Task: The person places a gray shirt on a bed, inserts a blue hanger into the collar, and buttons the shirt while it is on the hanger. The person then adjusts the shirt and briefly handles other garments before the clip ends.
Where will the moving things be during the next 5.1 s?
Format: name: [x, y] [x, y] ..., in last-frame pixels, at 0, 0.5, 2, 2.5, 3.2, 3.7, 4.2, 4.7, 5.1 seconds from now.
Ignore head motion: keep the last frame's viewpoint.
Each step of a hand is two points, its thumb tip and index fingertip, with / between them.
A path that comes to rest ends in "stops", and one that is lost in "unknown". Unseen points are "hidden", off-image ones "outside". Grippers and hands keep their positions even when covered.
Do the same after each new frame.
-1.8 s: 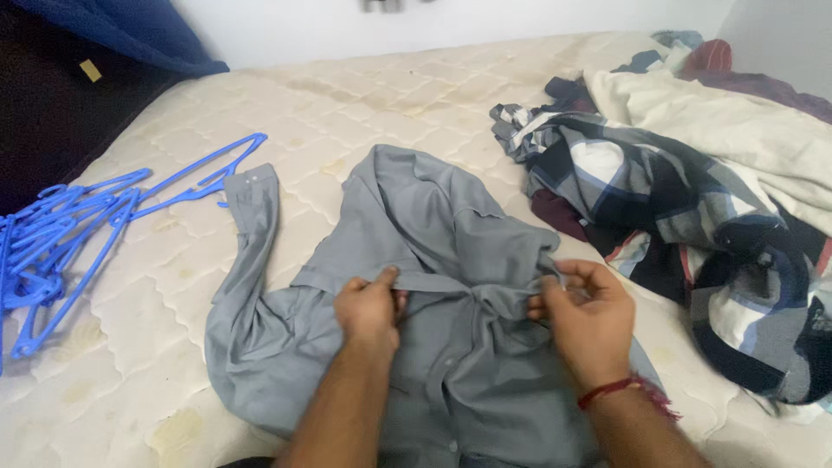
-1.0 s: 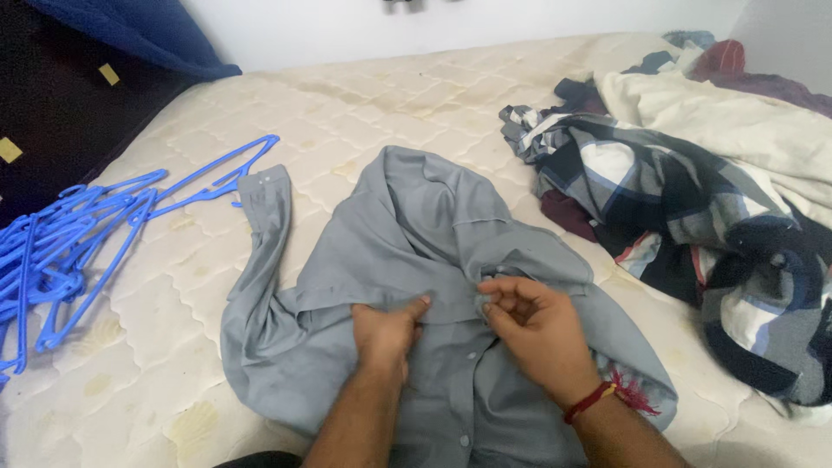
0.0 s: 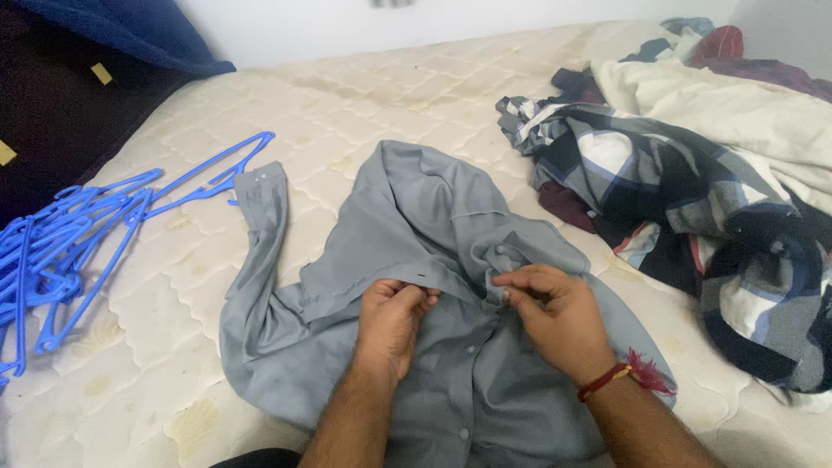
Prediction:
gray button-up shirt: [449, 312] [443, 311] [460, 315] [454, 316] [457, 324] [460, 324] [463, 324] [465, 326] [462, 320]
left hand: [425, 288]/[432, 285] [384, 253]/[391, 255] [472, 286]/[474, 280] [451, 273]/[445, 289] [467, 284]/[466, 297] [474, 292]/[476, 299] [476, 296]/[478, 303] [480, 300]/[481, 298] [471, 293]/[474, 295]
right hand: [507, 294]/[495, 282] [479, 328]/[477, 334] [485, 299]/[481, 289] [540, 259]/[540, 250] [492, 292]/[491, 283] [494, 291]/[491, 281] [491, 292]/[489, 283] [489, 295]/[490, 288] [481, 300]/[472, 283]

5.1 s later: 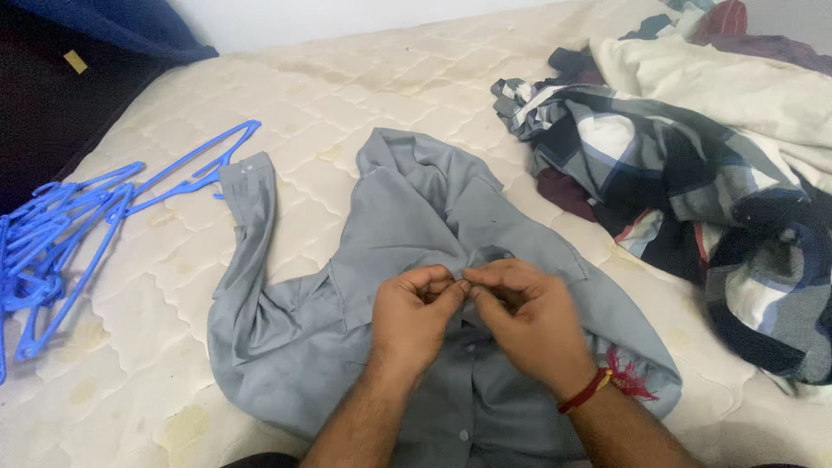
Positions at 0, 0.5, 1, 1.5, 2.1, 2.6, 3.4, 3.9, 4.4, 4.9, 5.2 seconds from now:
gray button-up shirt: [455, 315] [456, 314] [453, 316] [456, 317] [457, 308] [452, 310] [444, 307] [439, 308] stops
left hand: [464, 286]/[467, 289] [462, 283]/[469, 283] [458, 278]/[465, 283] [466, 283]/[473, 286] [443, 293]/[450, 298] [437, 317]/[435, 311] [403, 279]/[400, 291] [420, 291]/[398, 241] [399, 290]/[376, 307] [391, 300]/[367, 287] [395, 298]/[408, 279]
right hand: [474, 293]/[465, 276] [481, 292]/[471, 277] [472, 299]/[477, 278] [480, 288]/[469, 290] [508, 279]/[508, 239] [560, 243]/[583, 191] [474, 315]/[478, 305] [448, 299]/[472, 298] [455, 296]/[465, 295] [464, 289]/[465, 285] [495, 287]/[494, 284]

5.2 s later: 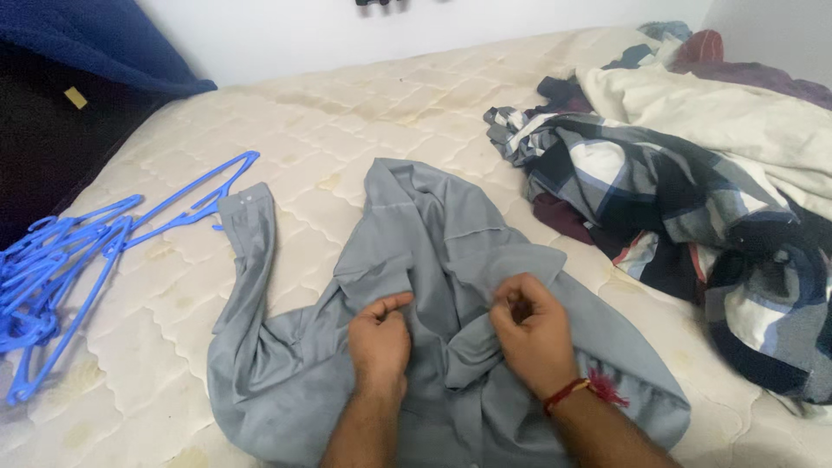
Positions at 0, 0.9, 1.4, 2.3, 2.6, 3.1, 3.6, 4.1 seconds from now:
gray button-up shirt: [439, 331] [450, 317] [444, 317] [446, 332] [449, 332] [448, 333] [447, 332] [455, 339]
left hand: [397, 319]/[410, 300] [492, 336]/[469, 273] [456, 329]/[416, 284] [438, 301]/[441, 287] [448, 302]/[452, 293] [445, 298]/[456, 294] [437, 295]/[453, 293] [456, 304]/[458, 299]
right hand: [496, 306]/[494, 304] [480, 301]/[472, 291] [466, 306]/[460, 300] [461, 303]/[460, 295] [466, 300]/[467, 293] [470, 301]/[464, 292] [472, 298]/[473, 292] [464, 300]/[470, 288]

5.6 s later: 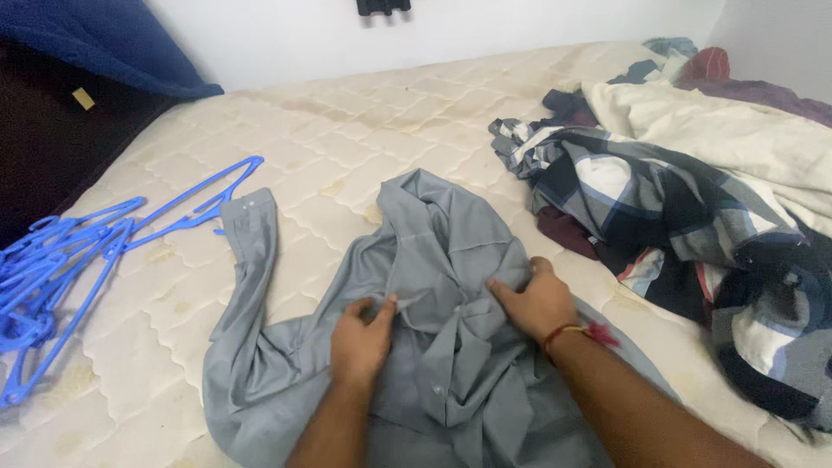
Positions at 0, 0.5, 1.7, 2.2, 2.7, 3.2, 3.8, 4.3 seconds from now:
gray button-up shirt: [435, 338] [436, 314] [397, 315] [374, 307] [360, 309] [365, 314] [365, 315] [379, 316]
left hand: [391, 303]/[370, 305] [244, 214]/[257, 211] [239, 270]/[212, 245] [393, 291]/[400, 305] [385, 300]/[410, 303] [444, 347]/[393, 309] [375, 292]/[393, 304] [413, 331]/[384, 289]
right hand: [493, 285]/[529, 263] [598, 153]/[600, 149] [519, 317]/[508, 314] [529, 298]/[538, 314] [466, 401]/[463, 376] [453, 418]/[459, 317] [531, 292]/[527, 303] [525, 299]/[522, 309]

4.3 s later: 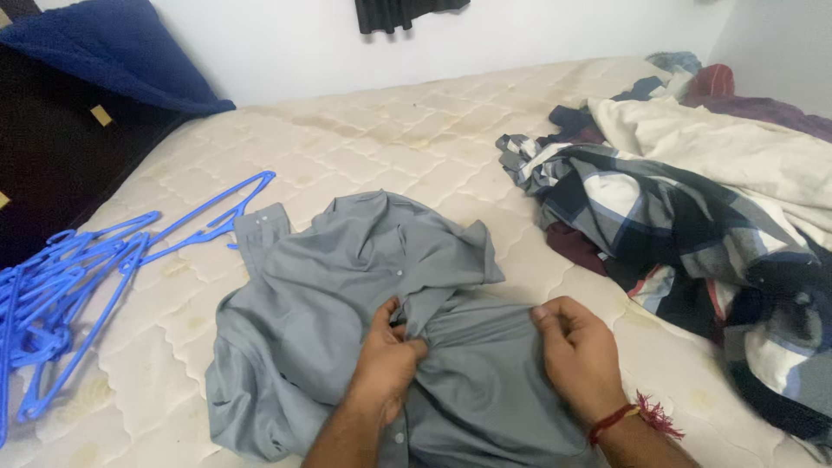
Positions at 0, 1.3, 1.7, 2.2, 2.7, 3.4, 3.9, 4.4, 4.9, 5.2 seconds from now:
gray button-up shirt: [390, 331] [398, 329] [410, 331] [428, 330] [385, 278] [381, 289] [372, 310] [408, 321] [396, 310] [398, 311]
blue plastic hanger: hidden outside [429, 460] [439, 453] [387, 364] [381, 375] [419, 264] [408, 305] [407, 326] [406, 326]
left hand: [424, 346]/[395, 304] [293, 326]/[239, 307] [248, 345]/[267, 351] [260, 347]/[274, 347] [185, 295]/[135, 298] [318, 375]/[324, 329] [317, 357]/[311, 341] [304, 359]/[287, 365] [343, 378]/[338, 323] [338, 371]/[326, 363]
right hand: [535, 315]/[533, 325] [554, 324]/[592, 317] [578, 312]/[563, 319] [561, 329]/[568, 326] [562, 244]/[589, 233] [466, 364]/[439, 320] [489, 267]/[496, 273] [541, 346]/[543, 333] [484, 374]/[480, 307] [479, 372]/[485, 360]

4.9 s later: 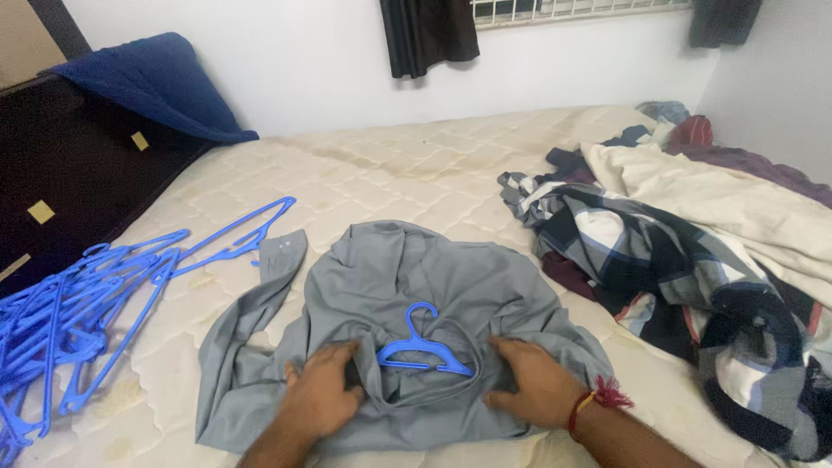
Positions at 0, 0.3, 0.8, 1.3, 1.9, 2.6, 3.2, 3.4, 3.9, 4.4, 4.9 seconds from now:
gray button-up shirt: [410, 331] [412, 333] [406, 331] [411, 340] [352, 13] [365, 254] [372, 244] [373, 245] [380, 244] [359, 269] [355, 282]
blue plastic hanger: [420, 347] [419, 347] [422, 337] [437, 362] [406, 358] [371, 353] [404, 281] [416, 281] [425, 279] [357, 382] [353, 413]
left hand: [358, 394]/[355, 341] [354, 387]/[343, 379] [348, 397]/[351, 374] [333, 424]/[306, 432] outside [247, 339]/[250, 327] [235, 294]/[260, 300] [273, 295]/[253, 287] [258, 281]/[263, 286] [204, 288]/[162, 269] [276, 355]/[240, 344]
right hand: [491, 395]/[488, 332] [486, 394]/[491, 383] [475, 363]/[484, 366] [555, 429]/[552, 413] outside [465, 325]/[454, 307] [467, 323]/[466, 294] [469, 333]/[468, 308] [472, 334]/[471, 320] [463, 362]/[434, 340] [465, 337]/[467, 313]

